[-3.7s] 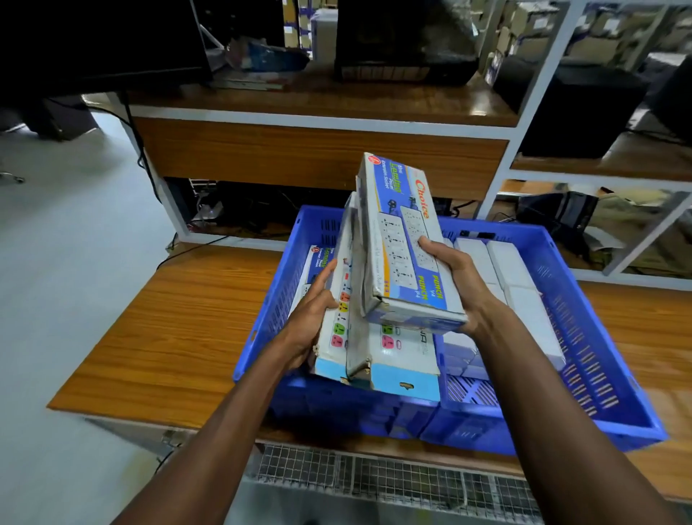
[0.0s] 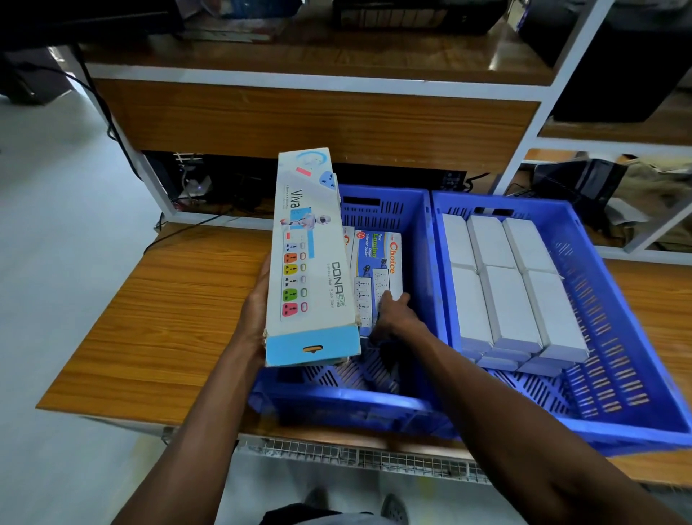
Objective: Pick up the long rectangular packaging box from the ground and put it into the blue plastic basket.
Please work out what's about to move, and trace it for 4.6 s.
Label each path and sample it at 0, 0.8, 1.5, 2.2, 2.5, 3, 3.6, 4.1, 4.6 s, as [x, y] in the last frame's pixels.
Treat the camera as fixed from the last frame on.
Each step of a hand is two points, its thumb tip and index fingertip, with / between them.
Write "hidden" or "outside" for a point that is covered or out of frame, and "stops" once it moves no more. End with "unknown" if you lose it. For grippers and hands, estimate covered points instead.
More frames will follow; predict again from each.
long white Viva power strip box: hidden [324, 255] [366, 265] [375, 276] [339, 286] [319, 281] [322, 266] [316, 273] [310, 280]
long white Viva power strip box: hidden [283, 315] [318, 281] [270, 268] [263, 271] [250, 269] [269, 267] [326, 269] [369, 291]
right hand: [374, 344]/[386, 302] [384, 255]/[385, 260] [366, 277]/[368, 279] [374, 286]/[373, 289] [333, 290]/[363, 283] [308, 296]/[339, 294] [301, 291]/[331, 296] [360, 251]/[359, 265] [375, 289]/[390, 294]

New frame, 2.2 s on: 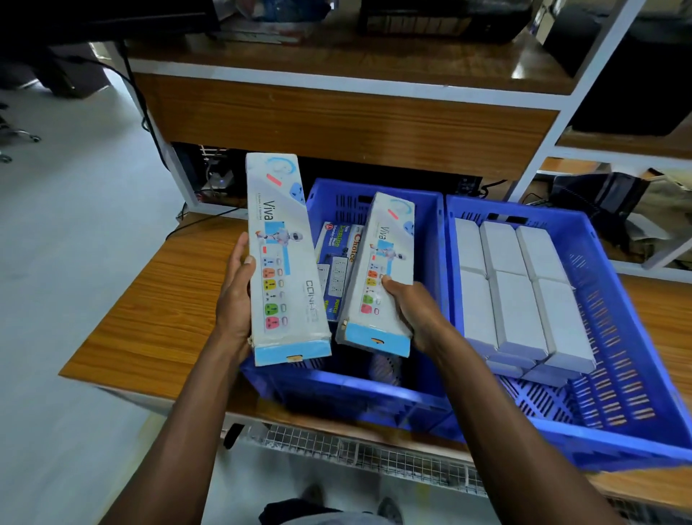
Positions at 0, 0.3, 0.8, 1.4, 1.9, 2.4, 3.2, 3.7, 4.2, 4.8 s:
long white Viva power strip box: [383, 271] [348, 279] [329, 274] [333, 259] [327, 265] [321, 271] stops
long white Viva power strip box: [283, 255] [276, 258] [264, 255] [282, 255] [337, 261] [377, 286] [371, 278] [374, 283] [370, 283] [367, 281]
left hand: [257, 260]/[249, 238] [250, 261]/[243, 239] [235, 260]/[230, 238] [253, 259]/[251, 236] [310, 259]/[311, 240] [335, 264]/[338, 253] [379, 366]/[375, 343] [323, 345]/[325, 295] [330, 354]/[326, 297] [312, 332]/[324, 298]
right hand: [382, 281]/[381, 284] [342, 282]/[372, 280] [318, 288]/[348, 288] [312, 282]/[340, 290] [370, 244]/[369, 259] [382, 284]/[397, 292] [374, 287]/[394, 285] [382, 291]/[399, 285] [378, 297]/[395, 288] [376, 294]/[396, 293]

